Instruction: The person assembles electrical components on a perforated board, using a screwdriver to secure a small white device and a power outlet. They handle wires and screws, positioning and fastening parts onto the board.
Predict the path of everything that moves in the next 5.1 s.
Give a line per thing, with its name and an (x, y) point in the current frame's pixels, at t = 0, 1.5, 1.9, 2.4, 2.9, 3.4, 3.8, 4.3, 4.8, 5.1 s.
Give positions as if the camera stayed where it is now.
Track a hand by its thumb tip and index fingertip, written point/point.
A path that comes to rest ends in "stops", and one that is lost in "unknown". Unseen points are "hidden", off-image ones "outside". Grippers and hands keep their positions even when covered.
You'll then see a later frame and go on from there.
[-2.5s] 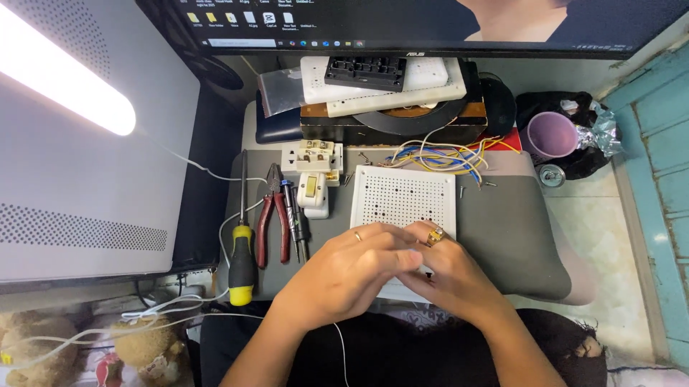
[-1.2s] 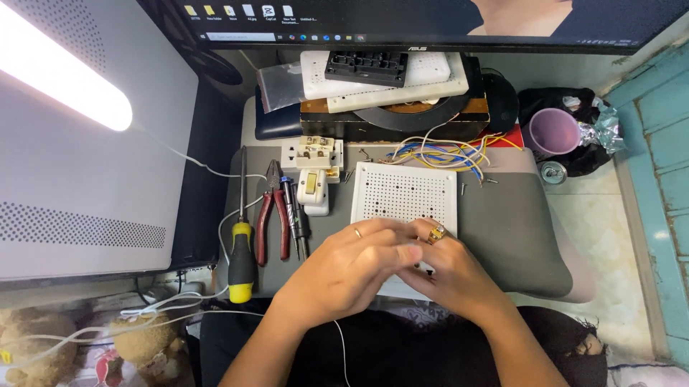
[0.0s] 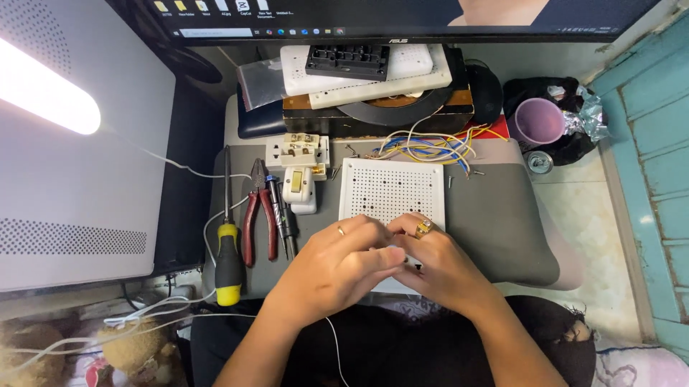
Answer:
small screwdriver with blue cap: (395, 250) (391, 255) (390, 251) (389, 245) (384, 238) (382, 237) (380, 245) (362, 242) (368, 240) (385, 242)
small metal screw: hidden hidden hidden hidden hidden hidden hidden (397, 244) (466, 184) (469, 182)
left hand: (395, 262)/(396, 254) (388, 258)/(392, 257) (382, 259)/(397, 248) (392, 262)/(387, 246) (391, 260)/(385, 241) (391, 256)/(384, 241) (392, 263)/(378, 246) (378, 256)/(349, 245) (379, 253)/(362, 239) (392, 262)/(382, 239)
right hand: (387, 260)/(387, 253) (385, 261)/(394, 259) (384, 285)/(382, 244) (379, 276)/(387, 243) (378, 277)/(390, 247) (385, 279)/(385, 247) (397, 291)/(394, 254) (395, 248)/(400, 250) (459, 185)/(469, 182) (420, 233)/(417, 229)

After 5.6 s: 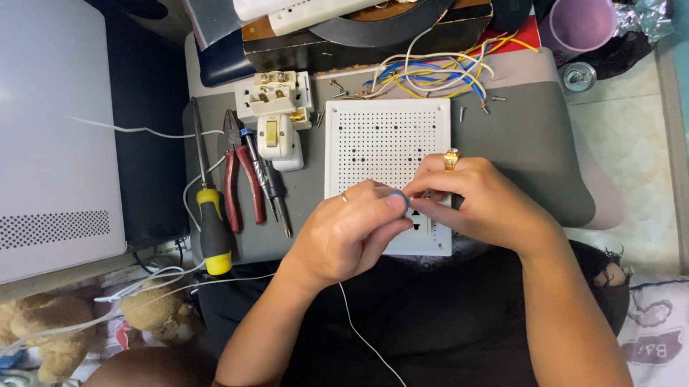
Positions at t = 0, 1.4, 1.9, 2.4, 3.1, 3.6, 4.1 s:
small screwdriver with blue cap: (399, 199) (408, 199) (412, 219) (411, 215) (422, 214) (408, 206) (384, 210)
left hand: (401, 221)/(398, 202) (400, 222)/(410, 203) (414, 221)/(420, 224) (404, 221)/(417, 221) (398, 222)/(423, 217) (392, 221)/(405, 212) (397, 227)/(381, 214)
right hand: (411, 206)/(407, 204) (418, 203)/(419, 203) (409, 203)/(408, 201) (407, 203)/(414, 203) (409, 235)/(404, 203) (412, 242)/(405, 202) (407, 242)/(407, 202)

